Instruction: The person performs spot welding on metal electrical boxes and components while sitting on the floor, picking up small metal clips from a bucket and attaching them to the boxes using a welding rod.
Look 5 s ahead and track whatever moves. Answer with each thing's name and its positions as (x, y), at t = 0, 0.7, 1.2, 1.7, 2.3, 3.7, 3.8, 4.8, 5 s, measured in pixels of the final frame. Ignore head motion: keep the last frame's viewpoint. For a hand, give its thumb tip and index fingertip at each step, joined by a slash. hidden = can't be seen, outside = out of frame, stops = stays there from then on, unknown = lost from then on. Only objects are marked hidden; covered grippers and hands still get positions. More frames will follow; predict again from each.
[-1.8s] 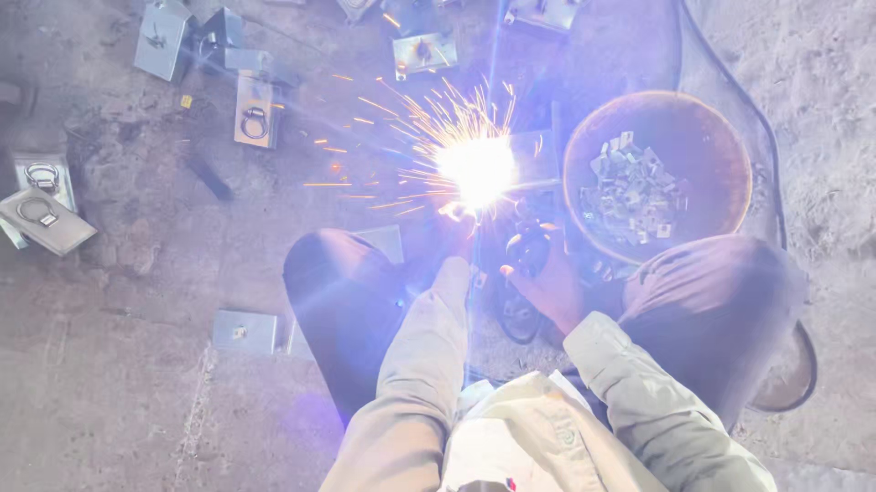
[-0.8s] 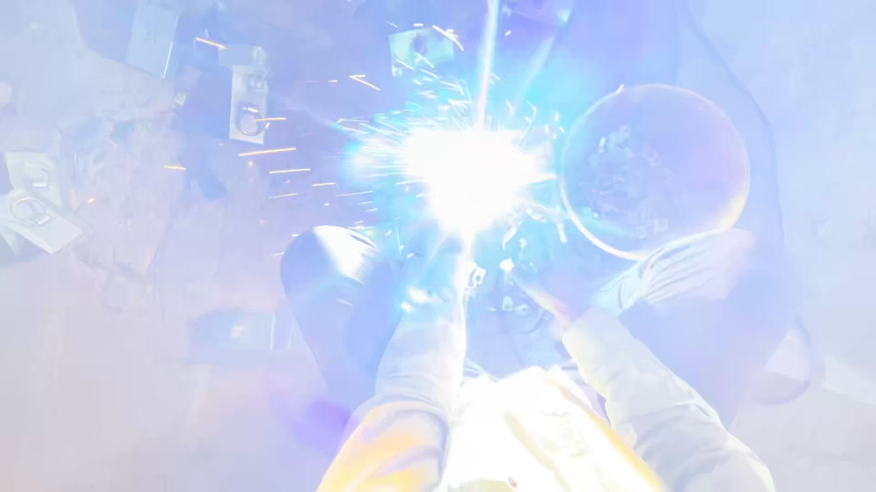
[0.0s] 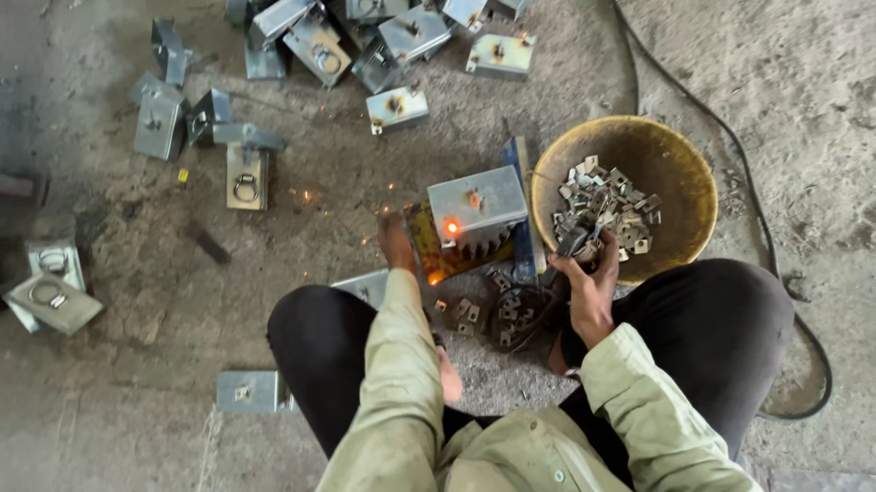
black welding electrode holder with rod: (578, 246) (588, 254) (602, 274) (653, 279) (660, 268) (541, 269) (538, 271) (526, 254) (526, 259)
galvanized metal box: (476, 205) (451, 244) (491, 299) (472, 282) (488, 290) (450, 204) (448, 200) (445, 187) (445, 196)
left hand: (393, 212)/(392, 206) (434, 253)/(439, 258) (476, 287)/(472, 277) (436, 279)/(431, 279) (480, 311)/(464, 291) (430, 212)/(430, 208) (433, 215)/(430, 210) (444, 223)/(425, 225) (445, 222)/(440, 220)
right hand: (556, 259)/(591, 226) (569, 270)/(599, 237) (588, 279)/(621, 248) (636, 289)/(667, 254) (646, 276)/(676, 242) (516, 291)/(555, 245) (515, 291)/(553, 244) (508, 278)/(530, 226) (509, 280)/(527, 231)

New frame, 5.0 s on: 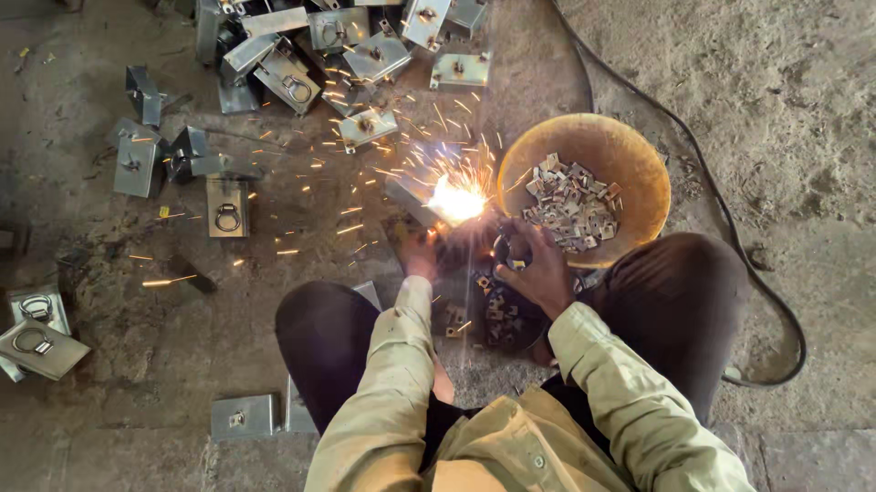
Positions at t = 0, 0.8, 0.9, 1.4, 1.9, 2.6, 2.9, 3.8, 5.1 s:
black welding electrode holder with rod: (512, 247) (553, 222) (555, 222) (555, 224) (536, 232) (509, 236) (499, 247) (482, 265) (478, 266)
small metal clip with hole: hidden hidden hidden hidden hidden (418, 230) (430, 234) (436, 231) (440, 234)
left hand: (435, 225)/(429, 225) (427, 220)/(426, 220) (420, 222)/(427, 221) (476, 225)/(478, 225) (436, 240)/(430, 234) (425, 227)/(418, 223) (426, 238)/(416, 239) (431, 238)/(427, 236) (433, 237)/(430, 236)
right hand: (498, 269)/(510, 221) (527, 239)/(569, 201) (530, 240)/(569, 203) (537, 236)/(575, 204) (516, 247)/(551, 212) (498, 252)/(523, 214) (478, 265)/(513, 223) (465, 286)/(490, 242) (465, 285)/(487, 238)

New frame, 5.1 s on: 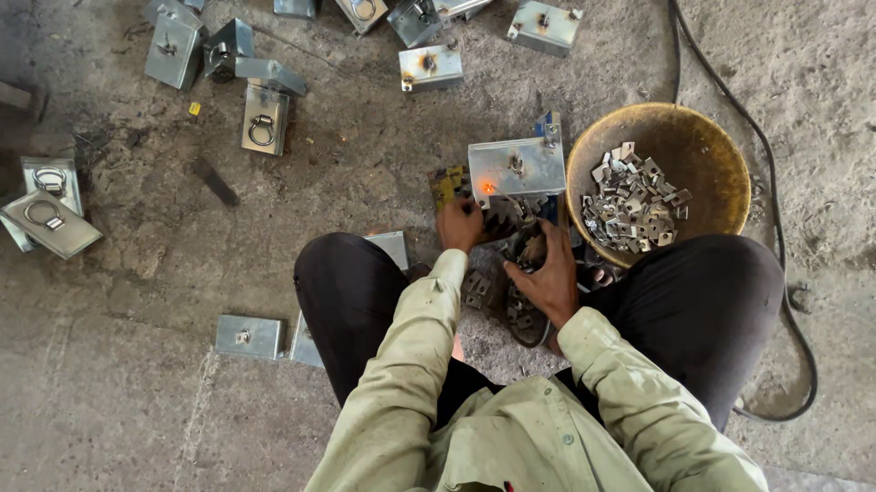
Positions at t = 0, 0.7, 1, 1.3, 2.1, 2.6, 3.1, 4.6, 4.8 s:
black welding electrode holder with rod: (527, 246) (524, 245) (525, 244) (521, 245) (612, 230) (626, 231) (566, 236) (550, 238) (553, 233)
galvanized metal box: (516, 168) (516, 168) (516, 168) (516, 168) (524, 171) (511, 192) (482, 178) (483, 167) (488, 163)
small metal clip with hole: (550, 130) (550, 130) (550, 130) (550, 130) (559, 131) (478, 154) hidden hidden hidden
small metal clip with hole: (483, 202) (474, 207) (472, 205) (471, 204) (480, 210) (529, 226) hidden hidden hidden
left hand: (475, 204)/(471, 202) (472, 206)/(455, 201) (476, 207)/(461, 197) (475, 203)/(469, 200) (466, 156)/(445, 143) (467, 211)/(478, 209) (461, 203)/(461, 193) (463, 200)/(469, 205) (464, 201)/(460, 195)
right hand: (508, 263)/(542, 219) (507, 263)/(539, 218) (507, 264)/(532, 218) (504, 264)/(527, 218) (593, 240)/(629, 214) (607, 238)/(641, 215) (543, 259)/(592, 216) (533, 257)/(560, 209) (536, 253)/(563, 206)

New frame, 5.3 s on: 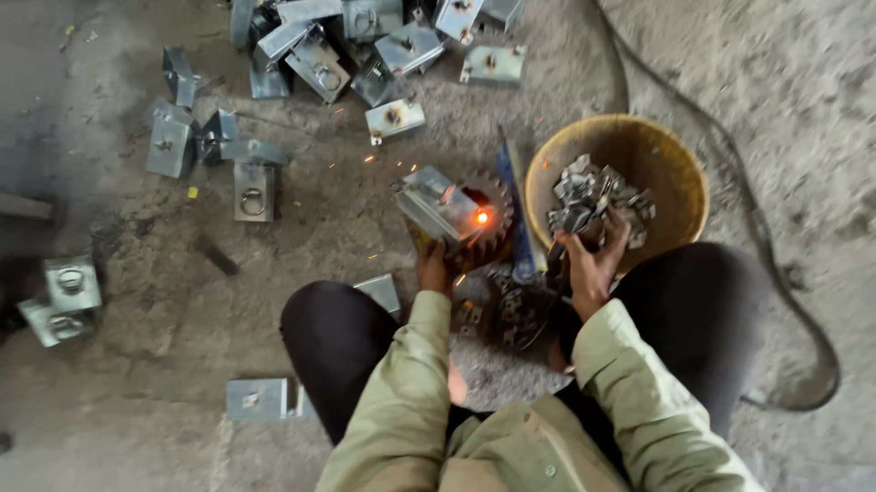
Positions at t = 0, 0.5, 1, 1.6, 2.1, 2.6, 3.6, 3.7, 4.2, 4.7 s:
black welding electrode holder with rod: (580, 230) (590, 237) (552, 245) (541, 211) (544, 211) (587, 221) (717, 185) (725, 185) (842, 187) (860, 180)
galvanized metal box: (441, 206) (398, 45) hidden hidden hidden hidden hidden hidden hidden hidden
galvanized metal box: (304, 402) (304, 402) (304, 402) (304, 402) (327, 393) (263, 197) (482, 182) (481, 179) stops
left hand: (440, 242)/(438, 235) (372, 87)/(384, 79) (300, 287)/(261, 288) (358, 409)/(311, 410) (369, 387)/(369, 416) (307, 245)/(257, 233) (465, 219)/(443, 166) (468, 213)/(443, 163) (617, 198)/(616, 182) (586, 189)/(581, 186)
right hand: (562, 234)/(602, 206) (578, 243)/(612, 220) (547, 239)/(568, 207) (536, 234)/(557, 196) (537, 231)/(562, 194) (577, 222)/(608, 193) (725, 178)/(742, 162) (733, 178)/(751, 160) (854, 190)/outside (869, 179)/outside

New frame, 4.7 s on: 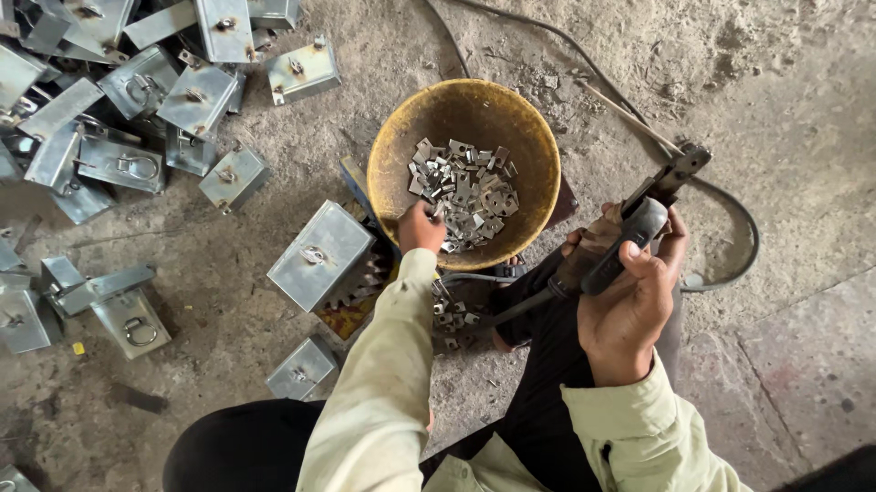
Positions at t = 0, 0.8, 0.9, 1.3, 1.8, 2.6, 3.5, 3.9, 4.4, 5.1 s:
black welding electrode holder with rod: (630, 235) (625, 222) (623, 221) (584, 224) (386, 317) (344, 371) (335, 371) (331, 360) (331, 375) (322, 376)
small metal clip with hole: hidden hidden hidden (441, 193) (311, 321) (312, 324) (320, 311) (322, 309) (324, 307) (308, 321)
left hand: (440, 214)/(432, 214) (498, 196)/(502, 178) (492, 198)/(499, 180) (444, 201)/(438, 197) (313, 326)/(311, 322) (308, 329)/(309, 326) (312, 318)/(315, 316) (322, 311)/(321, 311) (318, 313)/(318, 312) (317, 317)/(321, 315)
right hand: (630, 249)/(658, 196) (628, 237)/(649, 186) (626, 233)/(646, 183) (586, 235)/(609, 184) (373, 342)/(394, 285) (335, 396)/(339, 336) (330, 395)/(328, 340) (325, 392)/(330, 334) (327, 398)/(321, 344) (321, 401)/(309, 349)

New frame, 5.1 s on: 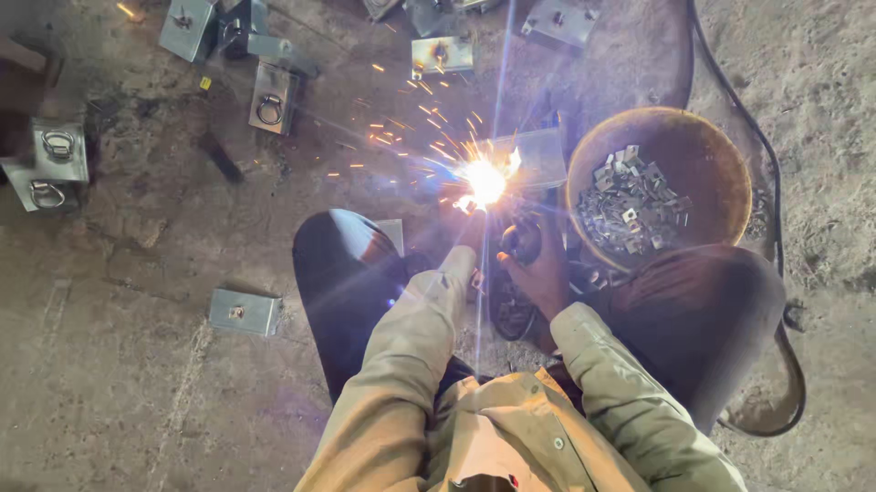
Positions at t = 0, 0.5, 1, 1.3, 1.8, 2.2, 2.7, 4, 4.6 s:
black welding electrode holder with rod: (520, 239) (520, 240) (576, 229) (604, 236) (632, 241) (615, 246) (563, 243) (570, 244) (623, 223)
galvanized metal box: (519, 163) (519, 163) (519, 163) (513, 178) (518, 205) (515, 173) (494, 167) (509, 161) (508, 171)
small metal clip with hole: (468, 204) (474, 204) (486, 211) (484, 215) (563, 235) (555, 219) (545, 198) hidden (554, 138)
left hand: (481, 206)/(478, 208) (480, 201)/(478, 204) (480, 199)/(474, 197) (469, 146)/(455, 145) (499, 240)/(498, 241) (505, 217)/(511, 207) (484, 205)/(486, 197) (487, 209)/(488, 205) (541, 200)/(542, 209)
right hand: (501, 256)/(529, 212) (504, 255)/(535, 211) (551, 237)/(595, 207) (580, 248)/(624, 223) (614, 244)/(654, 227) (587, 256)/(634, 228) (542, 258)/(581, 218) (552, 248)/(586, 214) (598, 230)/(656, 209)

